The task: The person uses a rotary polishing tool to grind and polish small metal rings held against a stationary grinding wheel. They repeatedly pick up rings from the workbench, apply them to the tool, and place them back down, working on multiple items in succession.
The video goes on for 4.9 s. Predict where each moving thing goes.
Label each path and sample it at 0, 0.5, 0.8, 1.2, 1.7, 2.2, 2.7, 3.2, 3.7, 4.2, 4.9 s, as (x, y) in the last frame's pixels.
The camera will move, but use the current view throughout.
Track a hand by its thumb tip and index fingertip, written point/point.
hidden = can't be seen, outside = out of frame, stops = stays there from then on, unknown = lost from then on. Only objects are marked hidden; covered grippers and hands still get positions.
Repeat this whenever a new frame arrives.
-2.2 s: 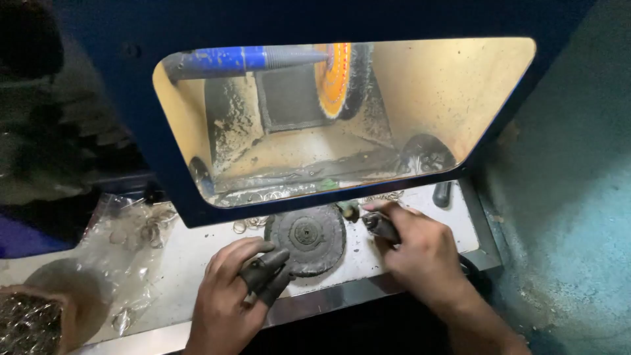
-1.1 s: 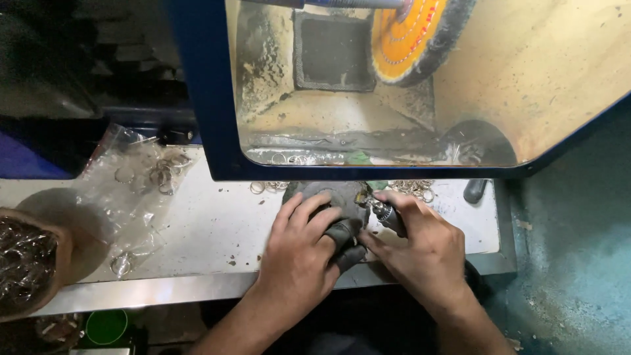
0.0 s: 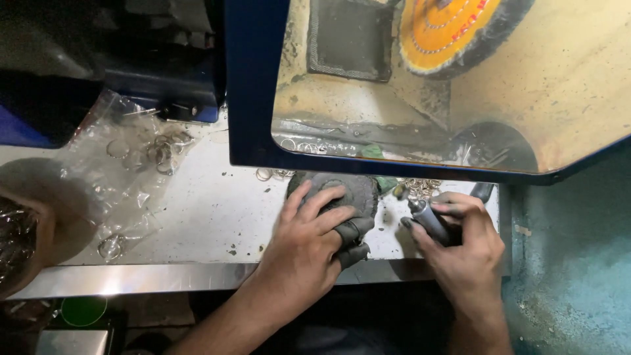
rotary polishing handpiece: (432, 223) (400, 249) (391, 246) (389, 246) (389, 246) (388, 247) (388, 246) (444, 240) (443, 240) (443, 240) (457, 234)
small metal ring: (363, 242) (362, 244) (362, 244) (363, 245) (362, 245) (362, 245) (362, 245) (358, 246) (345, 240) hidden hidden
left hand: (338, 253)/(349, 246) (334, 249)/(348, 242) (331, 254)/(339, 252) (328, 253)/(341, 251) (329, 254)/(339, 253) (331, 255)/(340, 255) (331, 257)/(341, 252) (330, 256)/(339, 250) (344, 260)/(341, 225) (261, 191)/(242, 185) (305, 243)/(297, 232)
right hand: (414, 226)/(440, 206) (379, 252)/(400, 235) (376, 253)/(391, 232) (376, 253)/(389, 232) (375, 254)/(389, 232) (375, 255)/(389, 233) (374, 254)/(387, 233) (419, 239)/(455, 228) (421, 238)/(451, 230) (423, 240)/(449, 229) (444, 232)/(465, 220)

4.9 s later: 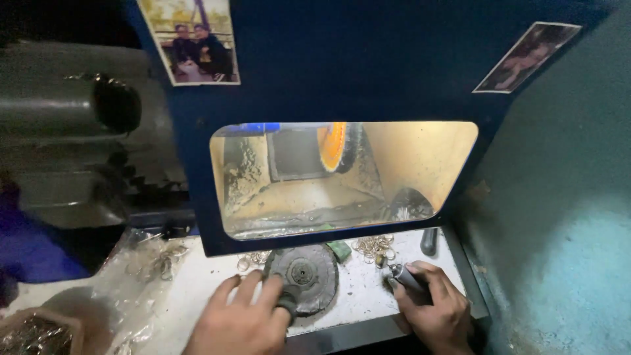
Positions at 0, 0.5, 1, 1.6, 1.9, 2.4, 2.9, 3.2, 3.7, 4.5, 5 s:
rotary polishing handpiece: (408, 282) (399, 273) (409, 278) (411, 253) (418, 249) (324, 285) (352, 273) (358, 272) (370, 271) (359, 299) (358, 299)
small metal ring: hidden hidden hidden hidden hidden (311, 297) (323, 295) (332, 301) stops
right hand: (399, 283)/(410, 268) (349, 313)/(356, 283) (366, 331)/(367, 296) (400, 261)/(408, 244) (405, 255)/(416, 246) (334, 292)/(315, 266) (333, 293)/(338, 253) (338, 299)/(346, 251) (363, 273)/(374, 254) (349, 311)/(355, 287) (349, 310)/(354, 288)

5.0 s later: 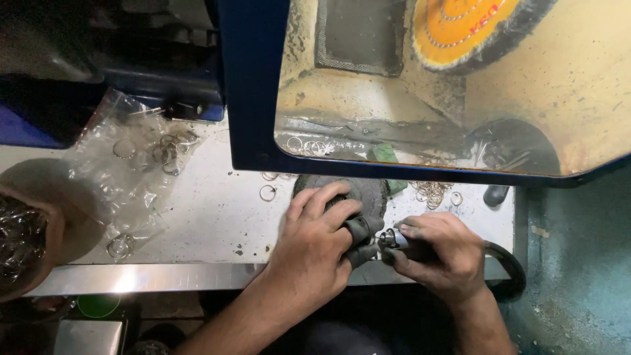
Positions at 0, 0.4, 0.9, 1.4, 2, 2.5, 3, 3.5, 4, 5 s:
rotary polishing handpiece: (406, 242) (406, 241) (467, 236) (463, 234) (466, 235) (507, 217) (487, 213) (385, 212) (400, 210) (438, 220)
small metal ring: (456, 198) (456, 198) (456, 198) (456, 198) (456, 198) (456, 198) (427, 206) (396, 213) (364, 221) (370, 236)
left hand: (340, 256)/(350, 248) (339, 256)/(348, 248) (340, 259)/(345, 248) (373, 257)/(358, 230) (281, 192)/(249, 180) (277, 246)/(262, 207) (282, 247)/(274, 206) (286, 252)/(277, 224) (300, 256)/(287, 225) (360, 247)/(359, 228)
right hand: (390, 249)/(406, 229) (391, 250)/(405, 229) (438, 237)/(472, 223) (442, 239)/(471, 225) (452, 239)/(475, 221) (490, 214)/(511, 192) (466, 216)/(481, 195) (378, 223)/(384, 192) (375, 223)/(393, 193) (420, 223)/(443, 206)

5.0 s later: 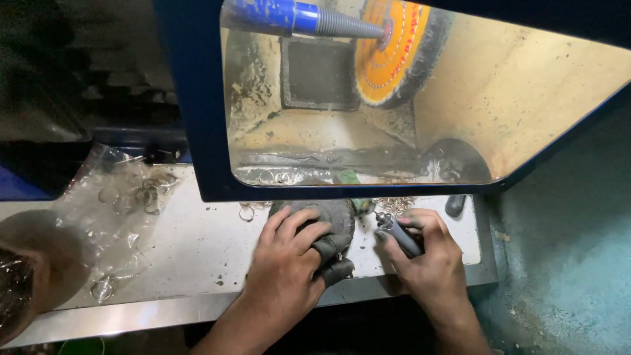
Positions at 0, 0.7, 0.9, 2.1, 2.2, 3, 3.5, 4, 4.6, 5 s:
rotary polishing handpiece: (400, 236) (396, 256) (381, 257) (388, 239) (396, 247) (374, 261) (374, 261) (373, 261) (418, 256) (426, 252)
left hand: (333, 268)/(329, 250) (320, 273)/(322, 264) (322, 272)/(327, 261) (322, 270)/(328, 257) (323, 269)/(327, 258) (318, 268)/(333, 255) (316, 273)/(333, 258) (316, 272)/(332, 259) (320, 269)/(335, 257) (313, 274)/(327, 262)
right hand: (385, 240)/(403, 222) (379, 262)/(400, 242) (359, 266)/(380, 243) (358, 256)/(393, 224) (372, 256)/(398, 235) (356, 268)/(373, 248) (357, 269)/(372, 248) (358, 267)/(371, 248) (388, 266)/(420, 246) (397, 255)/(432, 241)

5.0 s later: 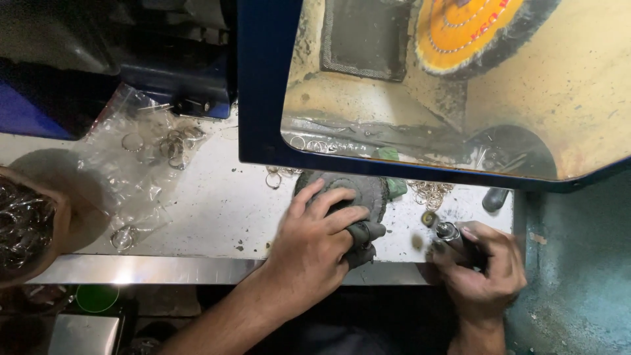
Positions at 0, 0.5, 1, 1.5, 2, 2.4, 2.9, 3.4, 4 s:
rotary polishing handpiece: (461, 245) (465, 246) (467, 243) (476, 243) (506, 219) (497, 189) (495, 189) (479, 197) (405, 215)
left hand: (339, 251)/(355, 241) (284, 200)/(273, 189) (291, 198)/(278, 179) (320, 260)/(346, 234) (306, 251)/(329, 219) (336, 250)/(333, 212) (343, 250)/(340, 218) (331, 250)/(335, 219) (334, 253)/(333, 217)
right hand: (429, 243)/(469, 234) (438, 241)/(473, 233) (447, 241)/(473, 228) (452, 243)/(483, 226) (487, 219)/(523, 188) (478, 186)/(500, 150) (479, 183)/(485, 147) (463, 204)/(474, 168) (378, 224)/(395, 176)

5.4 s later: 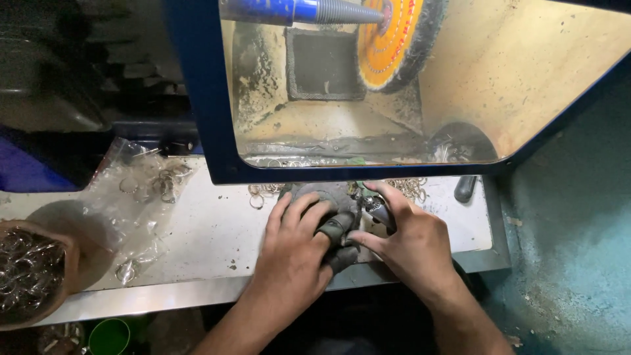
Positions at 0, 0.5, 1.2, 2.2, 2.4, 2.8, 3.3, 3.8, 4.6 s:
rotary polishing handpiece: (381, 212) (394, 217) (404, 228) (403, 243) (388, 245) (380, 244) (380, 244) (379, 244) (432, 227)
left hand: (327, 262)/(332, 234) (328, 260)/(332, 243) (350, 252)/(342, 235) (329, 258)/(333, 246) (328, 257)/(336, 243) (323, 259)/(332, 246) (323, 258)/(328, 253) (323, 257)/(334, 248) (350, 255)/(335, 240)
right hand: (352, 238)/(372, 183) (369, 235)/(385, 184) (388, 229)/(410, 213) (390, 247)/(403, 230) (366, 255)/(386, 232) (366, 252)/(378, 230) (368, 254)/(379, 230) (368, 252)/(377, 231) (416, 233)/(443, 221)

